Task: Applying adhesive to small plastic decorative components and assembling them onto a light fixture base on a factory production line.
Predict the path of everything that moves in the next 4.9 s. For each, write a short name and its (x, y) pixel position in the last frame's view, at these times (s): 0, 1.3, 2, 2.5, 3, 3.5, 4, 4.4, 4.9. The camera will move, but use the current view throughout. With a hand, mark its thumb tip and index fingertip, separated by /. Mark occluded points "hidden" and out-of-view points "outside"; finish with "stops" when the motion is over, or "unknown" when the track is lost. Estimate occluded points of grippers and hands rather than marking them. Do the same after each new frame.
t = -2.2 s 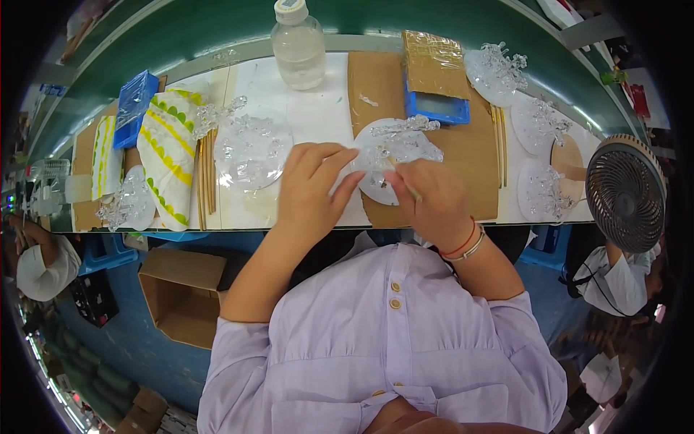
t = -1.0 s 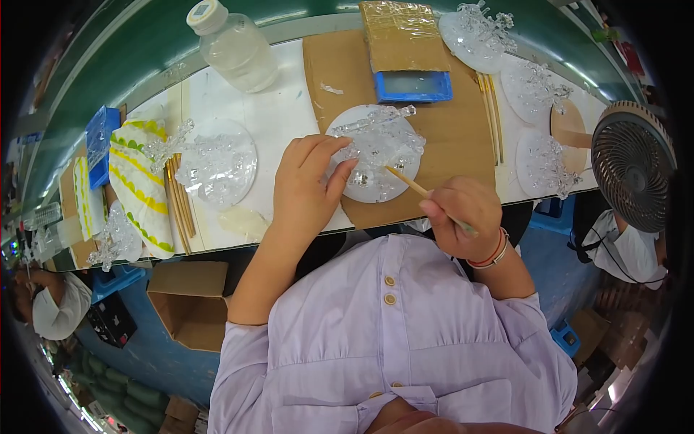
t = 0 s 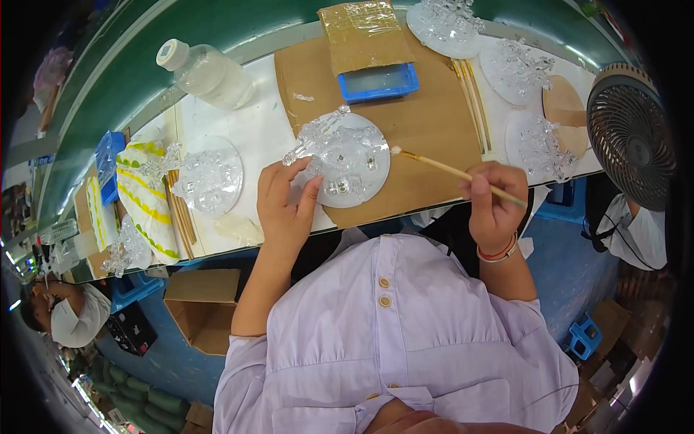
wooden-handled glue brush: (460, 175) (440, 167) (433, 183) (436, 179) (430, 196) (420, 200) (453, 195) (460, 184) (451, 176)
right hand: (473, 177)/(477, 177) (439, 166)/(448, 167) (430, 180)/(439, 185) (436, 174)/(443, 180) (427, 192)/(437, 197) (420, 194)/(428, 200) (459, 189)/(463, 194) (469, 189)/(476, 185) (456, 176)/(462, 176)

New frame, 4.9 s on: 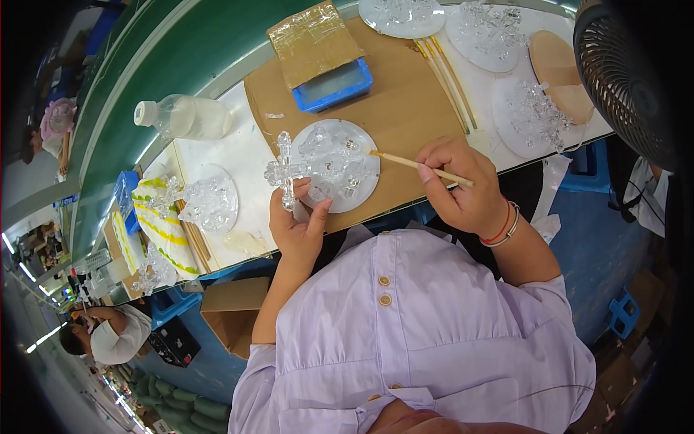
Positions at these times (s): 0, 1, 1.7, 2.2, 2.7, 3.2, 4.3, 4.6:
wooden-handled glue brush: (420, 167) (421, 167) (414, 196) (418, 175) (416, 203) (445, 181) (433, 201) (428, 202)
clear cross ornament on round white base: (329, 165) (329, 166) (326, 171) (329, 174) (330, 174) (345, 168) (350, 171) (350, 173)
left hand: (328, 201)/(306, 188) (328, 203)/(305, 188) (330, 204)/(307, 194) (334, 209)/(314, 196) (336, 208)/(318, 195) (356, 212)/(342, 199) (340, 215)/(308, 179) (339, 213)/(313, 189)
right hand: (427, 166)/(431, 165) (427, 167)/(432, 168) (419, 194)/(424, 196) (420, 173)/(426, 175) (419, 207)/(423, 208) (454, 186)/(458, 181) (439, 204)/(444, 200) (433, 206)/(438, 201)

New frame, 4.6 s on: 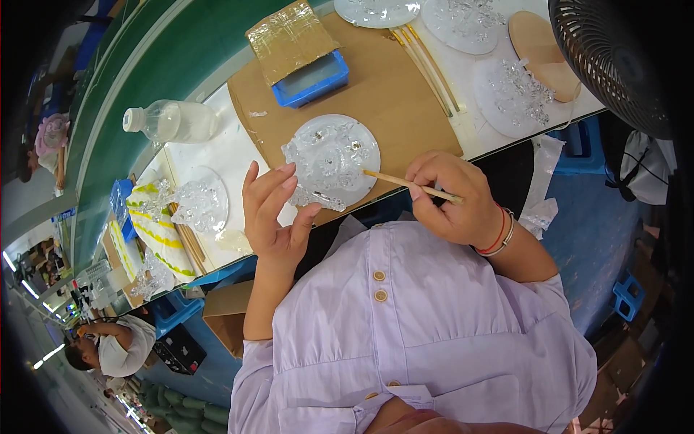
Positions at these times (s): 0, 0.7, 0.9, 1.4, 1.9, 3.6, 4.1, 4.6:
wooden-handled glue brush: (412, 186) (422, 181) (420, 182) (420, 190) (424, 81) (384, 152) (415, 160) (400, 170)
clear cross ornament on round white base: (332, 162) (334, 162) (336, 162) (335, 163) (311, 164) (304, 163) (310, 162) (319, 158)
left hand: (324, 203)/(295, 180) (321, 201)/(299, 186) (325, 203)/(303, 188) (326, 204)/(304, 190) (312, 198)/(289, 189) (311, 201)/(287, 188) (319, 196)/(298, 185) (330, 189)/(307, 182)
right hand: (418, 189)/(421, 184) (429, 184)/(432, 180) (426, 186)/(429, 182) (427, 192)/(429, 190) (434, 79)/(441, 83) (394, 149)/(398, 148) (421, 166)/(424, 163) (410, 176)/(408, 167)

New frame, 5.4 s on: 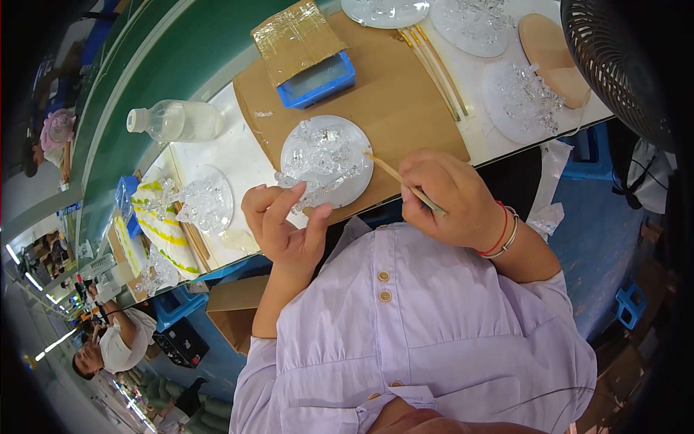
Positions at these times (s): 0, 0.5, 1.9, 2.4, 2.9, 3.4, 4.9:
wooden-handled glue brush: (406, 182) (403, 173) (368, 52) (381, 48) (405, 129) (396, 137) hidden
left hand: (326, 199)/(301, 187) (297, 189)/(285, 170) (313, 194)/(306, 189) (320, 193)/(311, 189) (317, 187)/(308, 181) stops
right hand: (412, 186)/(413, 182) (411, 181)/(410, 174) (360, 45)/(373, 46) (374, 43)/(391, 48) (408, 122)/(416, 123) (398, 128)/(405, 133) unknown

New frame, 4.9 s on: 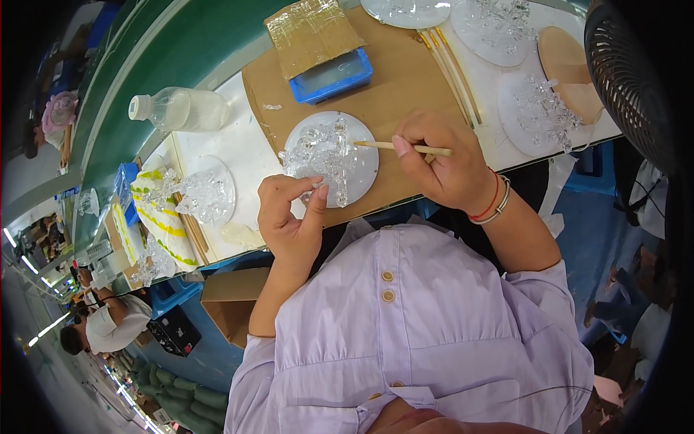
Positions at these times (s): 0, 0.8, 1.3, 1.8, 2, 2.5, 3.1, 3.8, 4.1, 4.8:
wooden-handled glue brush: hidden (415, 162) (417, 161) (403, 194) (408, 175) (405, 198) (422, 183) (425, 167) (422, 187) (416, 207)
left hand: (325, 188)/(316, 183) (329, 185)/(319, 178) (311, 193)/(297, 175) (318, 193)/(310, 180) (320, 192)/(314, 180) (328, 190)/(321, 180) unknown

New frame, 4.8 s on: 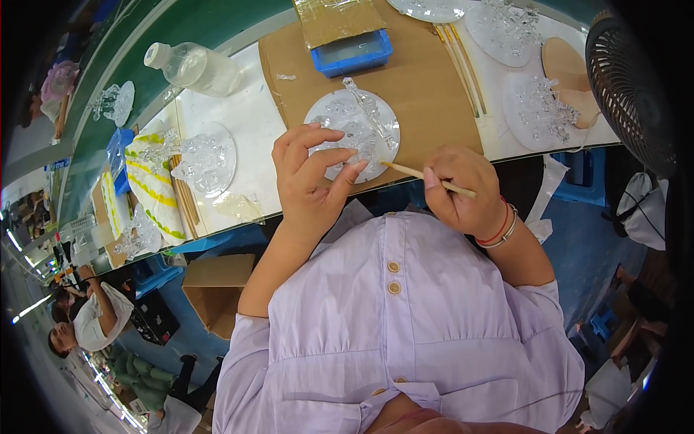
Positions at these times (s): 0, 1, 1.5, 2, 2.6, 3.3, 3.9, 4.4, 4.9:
wooden-handled glue brush: (427, 178) (439, 150) (435, 172) (432, 114) (548, 79) (520, 45) (507, 41) (445, 38) (398, 31)
clear cross ornament on round white base: (351, 133) (353, 134) (353, 134) (355, 132) outside outside stops
clear cross ornament on round white base: (117, 103) (117, 103) (117, 103) (117, 103) (117, 103) (215, 17) outside (304, 145) (311, 124)
right hand: (428, 170)/(436, 175) (440, 139)/(448, 144) (435, 166)/(443, 170) (439, 110)/(447, 115) (567, 148)/(581, 125) (556, 109)/(549, 81) (548, 101)/(549, 83) (480, 35)/(485, 32) (402, 22)/(410, 19)

